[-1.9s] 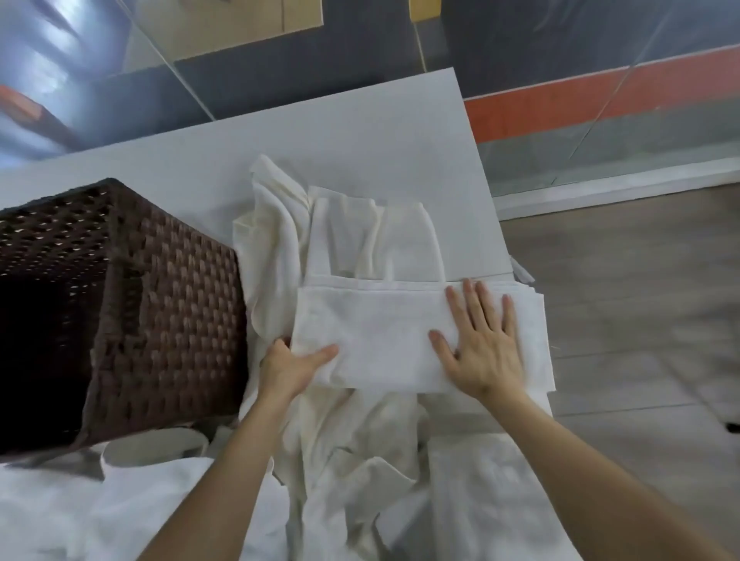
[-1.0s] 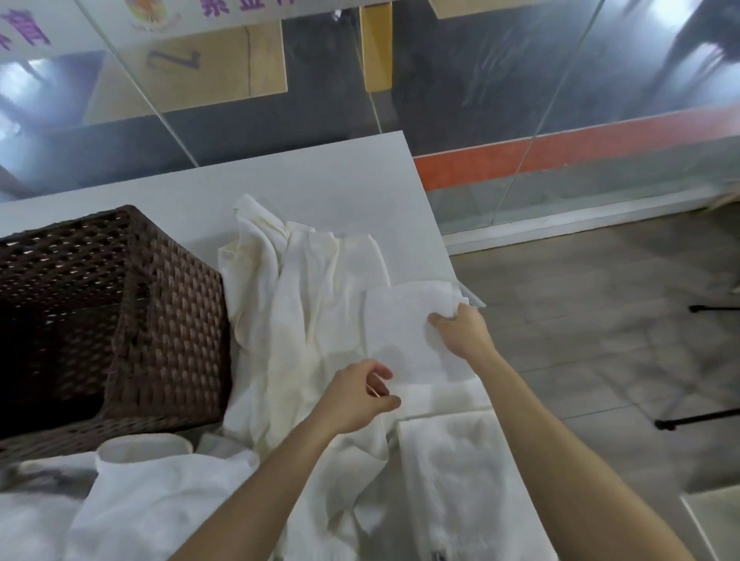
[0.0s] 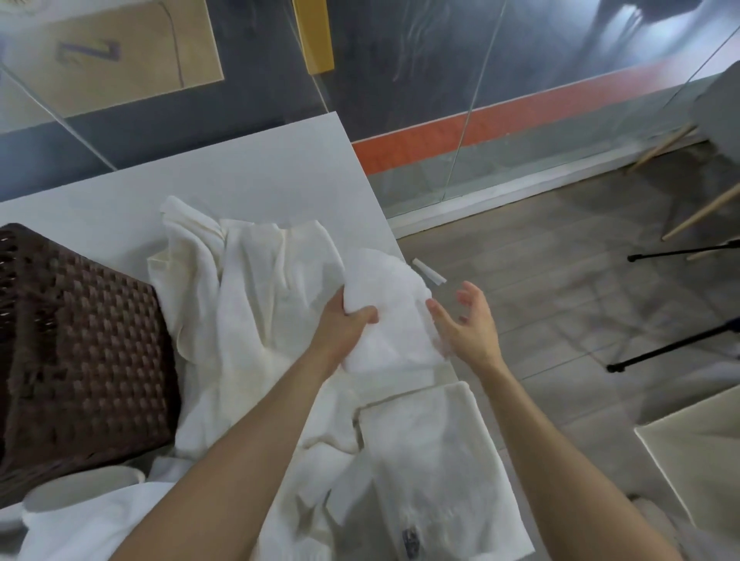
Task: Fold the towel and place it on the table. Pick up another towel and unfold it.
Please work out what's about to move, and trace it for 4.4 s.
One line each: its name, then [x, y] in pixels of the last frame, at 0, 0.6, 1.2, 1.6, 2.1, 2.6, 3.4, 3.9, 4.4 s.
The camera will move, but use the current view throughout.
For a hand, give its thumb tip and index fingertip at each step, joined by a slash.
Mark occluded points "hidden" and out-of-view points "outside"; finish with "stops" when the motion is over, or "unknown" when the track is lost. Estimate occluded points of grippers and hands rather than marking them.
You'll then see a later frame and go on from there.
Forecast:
white towel: [391, 315] outside [454, 504] [419, 489] stops
cream towel: [295, 324] [295, 324] [295, 324] [284, 332] [283, 316] [206, 232] [333, 147] [309, 186] [201, 174]
left hand: [375, 317]/[371, 293] [353, 483]/[356, 448] [414, 482]/[377, 468] [321, 501]/[283, 464] [214, 386]/[201, 370] outside [167, 114]/[169, 136] [124, 117]/[132, 141] unknown
right hand: [431, 300]/[460, 289] [464, 431]/[428, 429] [472, 451]/[486, 432] [411, 505]/[421, 430] [375, 431]/[391, 392] [230, 266]/[262, 289] outside outside outside

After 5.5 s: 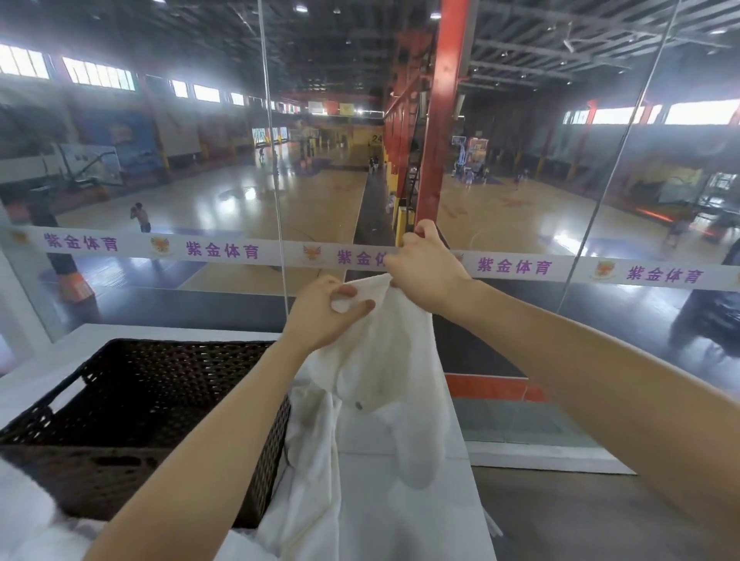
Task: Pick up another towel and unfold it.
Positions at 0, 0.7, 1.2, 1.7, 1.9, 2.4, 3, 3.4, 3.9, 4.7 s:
cream towel: [391, 364] [399, 378] [410, 381] [391, 395] [371, 415] [382, 409] [360, 411] [366, 419] [374, 415] [393, 421]
left hand: [372, 302]/[356, 297] [368, 350]/[353, 358] [387, 385]/[388, 367] [337, 383]/[325, 384] [322, 336]/[307, 345] [311, 358]/[308, 348] [326, 332]/[300, 336] [356, 340]/[348, 340] [328, 318]/[333, 320] [344, 345]/[357, 351]
right hand: [403, 272]/[401, 271] [405, 271]/[406, 254] [396, 283]/[395, 274] [433, 319]/[437, 313] [440, 334]/[447, 340] [459, 330]/[461, 327] [432, 369]/[453, 376] [388, 386]/[408, 390] [398, 389]/[388, 395] [399, 361]/[415, 364]

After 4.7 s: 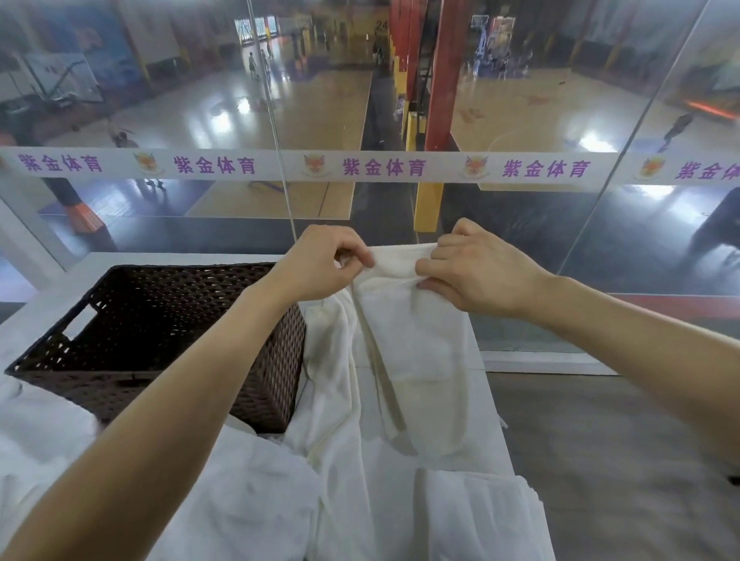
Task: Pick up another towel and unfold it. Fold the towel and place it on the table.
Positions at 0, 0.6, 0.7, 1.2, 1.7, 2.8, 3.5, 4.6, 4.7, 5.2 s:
cream towel: [414, 341] [398, 321] [393, 326] [421, 333] [418, 410] [416, 413] [418, 409] [413, 411] stops
left hand: [356, 262]/[371, 269] [408, 265]/[397, 239] [404, 284]/[389, 246] [355, 358]/[351, 361] [365, 392]/[357, 374] [368, 395]/[362, 378] [352, 385]/[345, 375] [354, 365]/[344, 390] [345, 364]/[336, 384] [356, 390]/[331, 403]
right hand: [421, 277]/[438, 281] [402, 276]/[412, 264] [401, 269]/[415, 270] [487, 273]/[499, 287] [486, 418]/[496, 402] [473, 384]/[480, 381] [483, 384]/[487, 379] [428, 418]/[419, 395] stops

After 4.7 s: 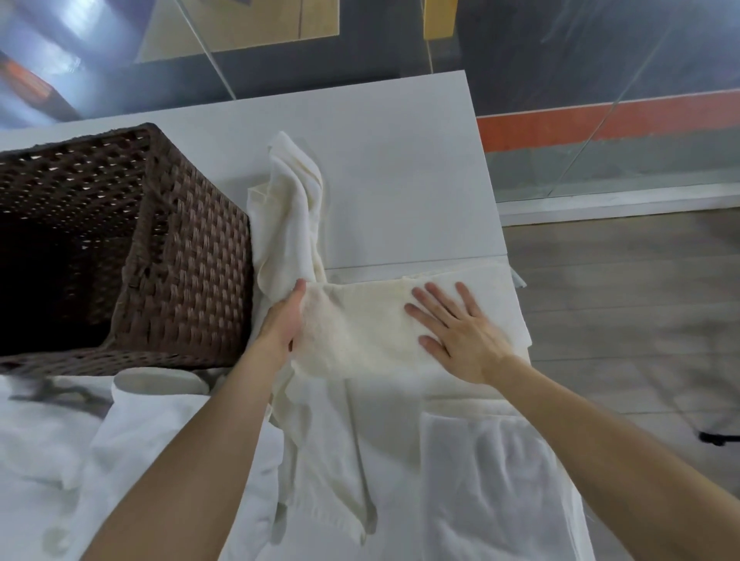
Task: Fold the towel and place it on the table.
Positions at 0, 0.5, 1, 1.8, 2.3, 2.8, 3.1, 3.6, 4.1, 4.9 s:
cream towel: [407, 324] [407, 328] [434, 315] [472, 320] [469, 321] [474, 318] [481, 317] [501, 378] [505, 521] [503, 523]
left hand: [304, 273]/[304, 293] [325, 305]/[300, 317] [382, 281]/[340, 260] [424, 308]/[414, 305] [434, 312]/[413, 314] [406, 354]/[430, 322] [437, 326]/[437, 311] [469, 292]/[451, 285] [460, 454]/[438, 436] [461, 481]/[456, 419]
right hand: [424, 334]/[414, 301] [428, 336]/[416, 304] [407, 338]/[413, 330] [516, 324]/[509, 318] [514, 310]/[535, 318] [471, 357]/[478, 345] [482, 379]/[493, 325] [545, 345]/[550, 315] [565, 536]/[563, 524] [495, 494]/[512, 439]

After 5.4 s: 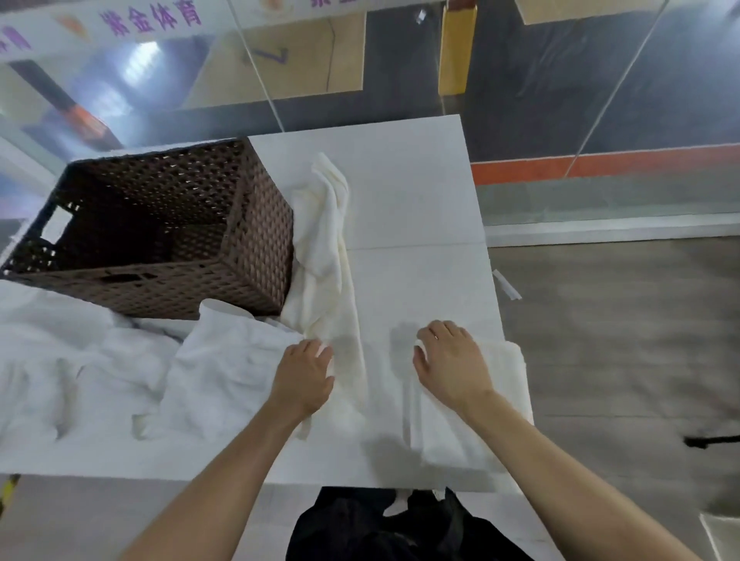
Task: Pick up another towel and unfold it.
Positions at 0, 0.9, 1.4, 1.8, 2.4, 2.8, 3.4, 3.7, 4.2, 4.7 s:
cream towel: [324, 289] [324, 289] [333, 301] [323, 311] [344, 285] [305, 246] [353, 121] [374, 128] [328, 130] [321, 128]
crumpled white towel: [222, 376] [219, 381] [155, 373] [129, 377] [129, 377] [129, 377] hidden hidden hidden hidden
left hand: [335, 377]/[329, 354] [205, 399]/[211, 372] [213, 420]/[249, 368] [218, 387]/[223, 382] [327, 268]/[334, 264] [301, 195]/[293, 195] outside outside outside outside
right hand: [424, 349]/[428, 347] [251, 377]/[258, 345] [318, 393]/[339, 365] [354, 335]/[358, 330] [330, 312]/[350, 320] [329, 210]/[329, 197] outside outside [311, 57]/[279, 30] [292, 22]/[318, 6]

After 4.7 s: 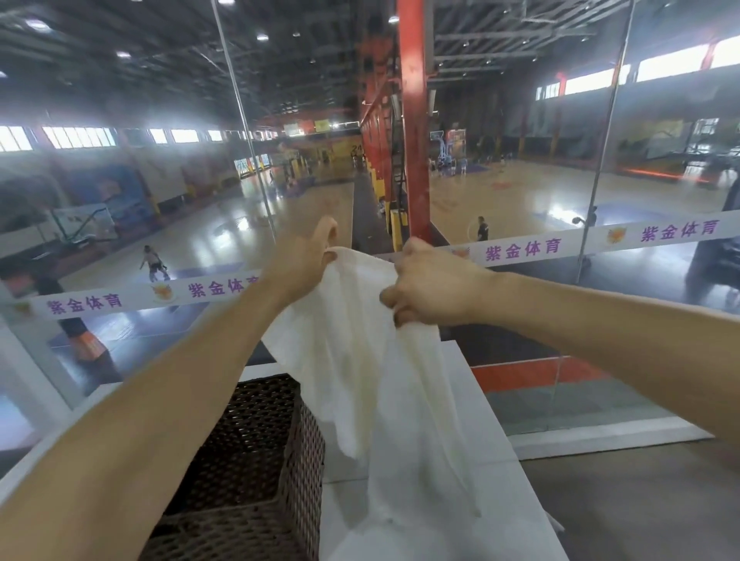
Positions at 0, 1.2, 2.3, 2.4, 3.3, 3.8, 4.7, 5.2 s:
cream towel: [372, 364] [440, 416] [401, 410] [398, 411] [374, 414] [398, 414] [422, 386] [406, 380]
left hand: [330, 250]/[330, 241] [370, 368]/[348, 379] [354, 310]/[340, 296] [366, 314]/[365, 294] [338, 311]/[323, 300] [325, 316]/[336, 323] [367, 309]/[358, 306] [375, 314]/[358, 303]
right hand: [389, 317]/[403, 308] [472, 306]/[480, 299] [490, 375]/[504, 370] [434, 385]/[459, 360] [431, 389]/[439, 388] [404, 330]/[401, 329] [418, 297]/[422, 289] [419, 290]/[425, 288]

